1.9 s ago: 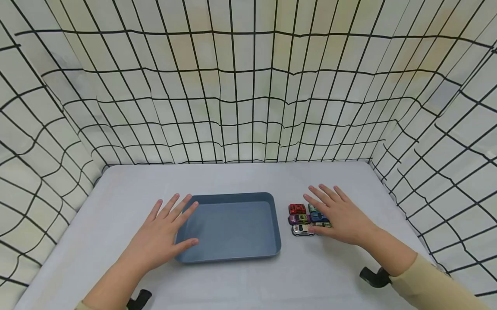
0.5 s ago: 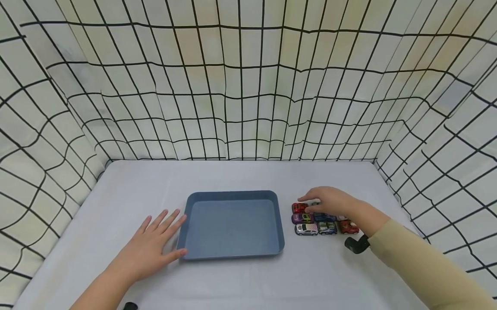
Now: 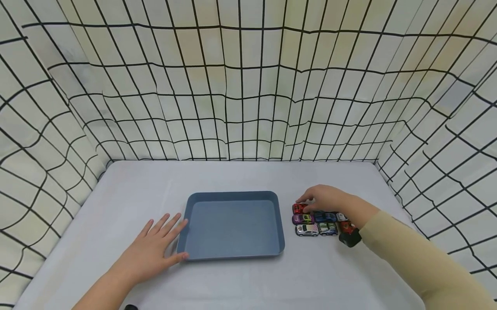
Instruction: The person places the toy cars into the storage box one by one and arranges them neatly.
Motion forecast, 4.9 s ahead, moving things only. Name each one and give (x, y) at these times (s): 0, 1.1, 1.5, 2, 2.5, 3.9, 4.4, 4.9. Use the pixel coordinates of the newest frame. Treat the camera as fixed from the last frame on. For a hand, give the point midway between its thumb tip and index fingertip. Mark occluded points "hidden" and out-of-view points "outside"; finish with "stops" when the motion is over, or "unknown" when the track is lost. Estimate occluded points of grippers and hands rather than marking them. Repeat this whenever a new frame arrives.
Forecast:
red toy car: (301, 208) (299, 206) (299, 205) (294, 201) (270, 205) (209, 237) (202, 241) (203, 242)
right hand: (290, 207) (287, 207) (286, 204) (281, 200) (256, 204) (196, 236) (190, 241) (190, 239)

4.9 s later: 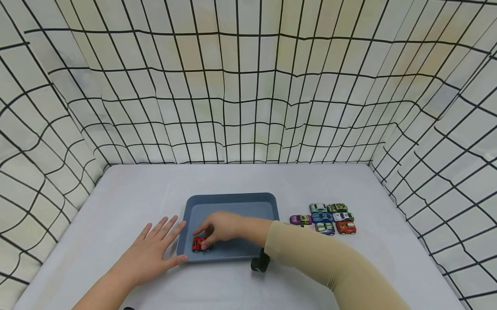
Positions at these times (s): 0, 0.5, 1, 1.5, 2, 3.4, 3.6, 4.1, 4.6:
right hand: (189, 241) (192, 235) (210, 222) (245, 208) (283, 212) (287, 218) (286, 217) (286, 217) (285, 211)

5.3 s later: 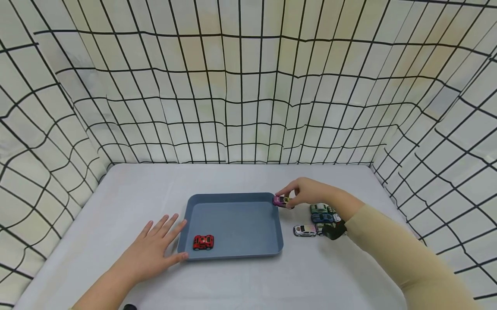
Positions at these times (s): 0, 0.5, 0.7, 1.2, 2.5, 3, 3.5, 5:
purple and yellow toy car: (283, 201) (261, 203) (248, 206) (221, 216) (203, 224) stops
right hand: (270, 202) (249, 202) (238, 205) (211, 216) (192, 219) (197, 215) (224, 204) (291, 224)

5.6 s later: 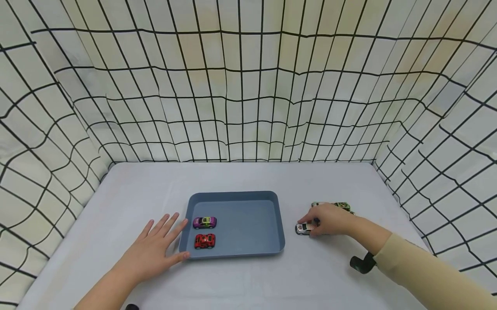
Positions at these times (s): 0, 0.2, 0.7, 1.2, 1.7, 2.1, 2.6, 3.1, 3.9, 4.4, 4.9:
white toy car: (306, 228) (306, 228) (304, 221) (301, 208) (285, 204) (261, 204) (233, 204) (218, 208) (207, 208) stops
right hand: (294, 228) (294, 228) (292, 222) (288, 209) (271, 204) (249, 205) (222, 204) (206, 207) (197, 208) (196, 204) (207, 200)

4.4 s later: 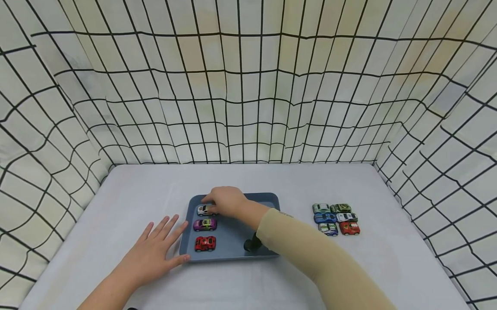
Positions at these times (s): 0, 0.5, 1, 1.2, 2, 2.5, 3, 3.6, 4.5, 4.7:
mint green toy car: (322, 208) (322, 208) (322, 208) (322, 208) (322, 208) (322, 208) (320, 206) (319, 205) (314, 200) (310, 199)
right hand: (196, 206) (207, 202) (237, 196) (253, 196) (309, 201) (310, 205) (307, 205) (306, 205) (301, 199) (297, 200)

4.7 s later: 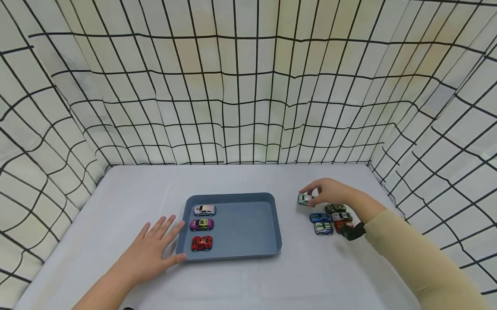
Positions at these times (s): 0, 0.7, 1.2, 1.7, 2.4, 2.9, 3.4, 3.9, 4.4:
mint green toy car: (306, 199) (265, 208) (240, 218) (234, 235) (232, 240) stops
right hand: (293, 199) (252, 208) (228, 218) (221, 234) (217, 239) (216, 238) (219, 232) (238, 220) (279, 210)

